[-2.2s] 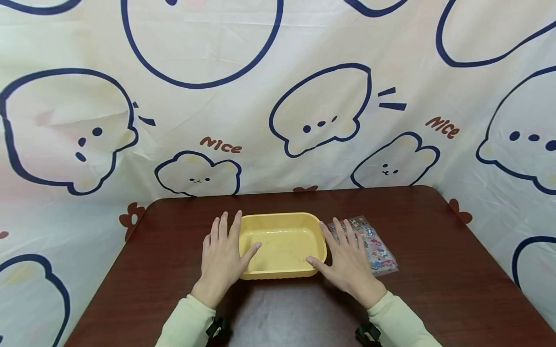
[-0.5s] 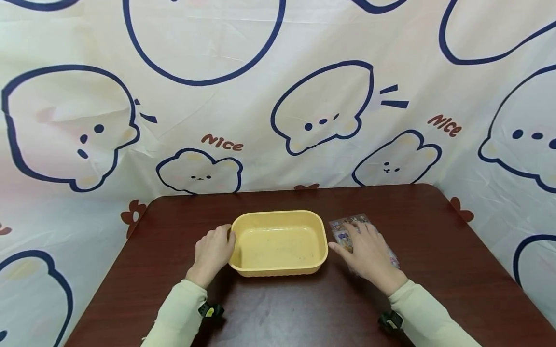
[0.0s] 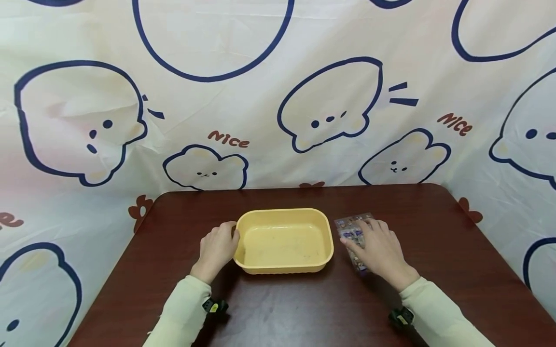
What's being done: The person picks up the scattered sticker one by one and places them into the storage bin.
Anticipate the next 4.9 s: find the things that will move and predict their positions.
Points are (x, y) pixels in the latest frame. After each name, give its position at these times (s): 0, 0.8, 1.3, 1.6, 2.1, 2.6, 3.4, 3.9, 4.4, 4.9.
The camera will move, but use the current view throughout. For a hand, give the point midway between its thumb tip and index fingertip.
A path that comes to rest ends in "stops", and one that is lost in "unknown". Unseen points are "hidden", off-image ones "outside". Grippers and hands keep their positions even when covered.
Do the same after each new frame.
right hand: (344, 229) (362, 232) (370, 234) (373, 238) (377, 239) (377, 245) (378, 243) (381, 239) (384, 240) (387, 240)

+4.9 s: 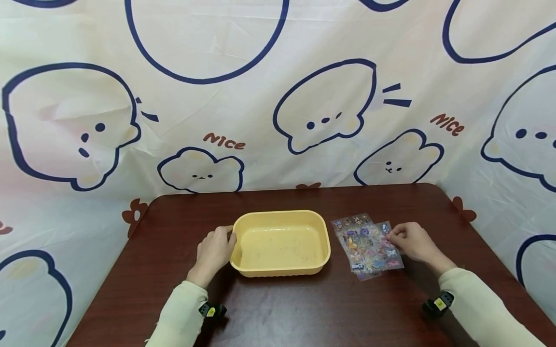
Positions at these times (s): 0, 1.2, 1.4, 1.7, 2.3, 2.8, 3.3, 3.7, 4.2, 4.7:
clear sticker sheet with cartoon border: (372, 248) (376, 238) (374, 235) (370, 232) (356, 230) (344, 230) (336, 230) (328, 232) (320, 234) (313, 234)
right hand: (383, 240) (387, 230) (385, 227) (381, 223) (366, 221) (354, 221) (346, 221) (338, 224) (331, 226) (322, 225)

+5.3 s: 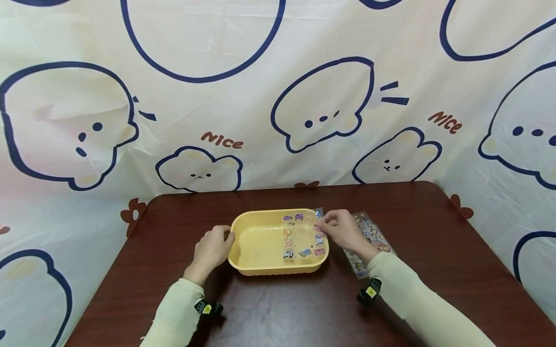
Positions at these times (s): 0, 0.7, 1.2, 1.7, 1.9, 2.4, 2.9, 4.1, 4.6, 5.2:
clear sticker sheet with cartoon border: (305, 235) (299, 239) (297, 242) (298, 243) (297, 244) (281, 248) stops
right hand: (313, 225) (304, 229) (302, 228) (303, 227) (305, 224) (309, 221) (315, 222) (331, 221) (337, 221) (343, 224)

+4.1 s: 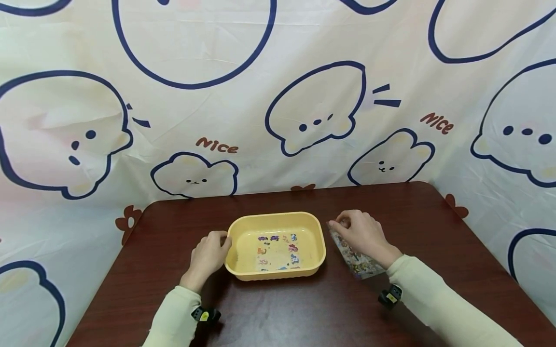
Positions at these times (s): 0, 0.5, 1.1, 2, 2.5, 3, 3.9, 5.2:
right hand: (327, 224) (333, 223) (340, 226) (348, 230) (355, 234) (362, 238) (368, 245) (371, 244)

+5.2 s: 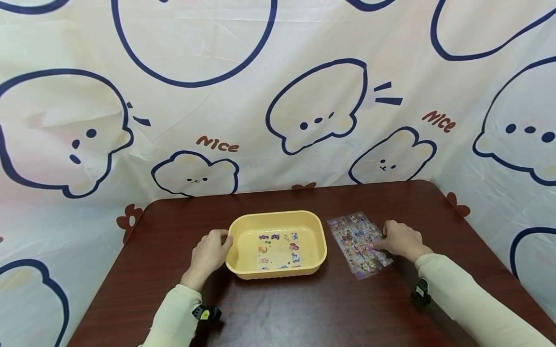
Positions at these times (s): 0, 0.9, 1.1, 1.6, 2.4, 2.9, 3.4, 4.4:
clear sticker sheet full of cartoon figures: (368, 250) (376, 246) (377, 246) (380, 244) (381, 242) (381, 240) (379, 236) (372, 233)
right hand: (373, 243) (381, 239) (381, 239) (386, 239) (388, 236) (388, 234) (386, 231) (382, 229)

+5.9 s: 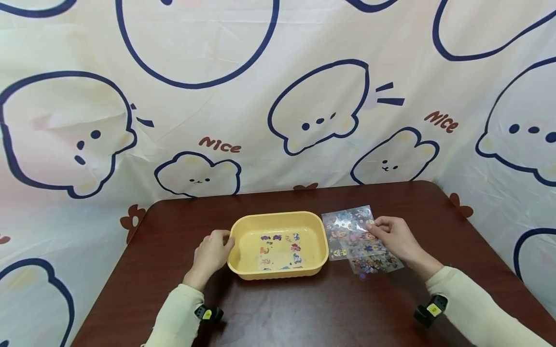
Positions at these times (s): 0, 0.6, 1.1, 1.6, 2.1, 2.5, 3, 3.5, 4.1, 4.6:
clear sticker sheet full of cartoon figures: (351, 233) (340, 234) (332, 234) (326, 235) (315, 237) (311, 239) (307, 242) (306, 243) (278, 252) (278, 252)
right hand: (362, 229) (350, 230) (342, 231) (335, 230) (325, 231) (318, 232) (311, 232) (313, 230) (313, 234) (317, 233)

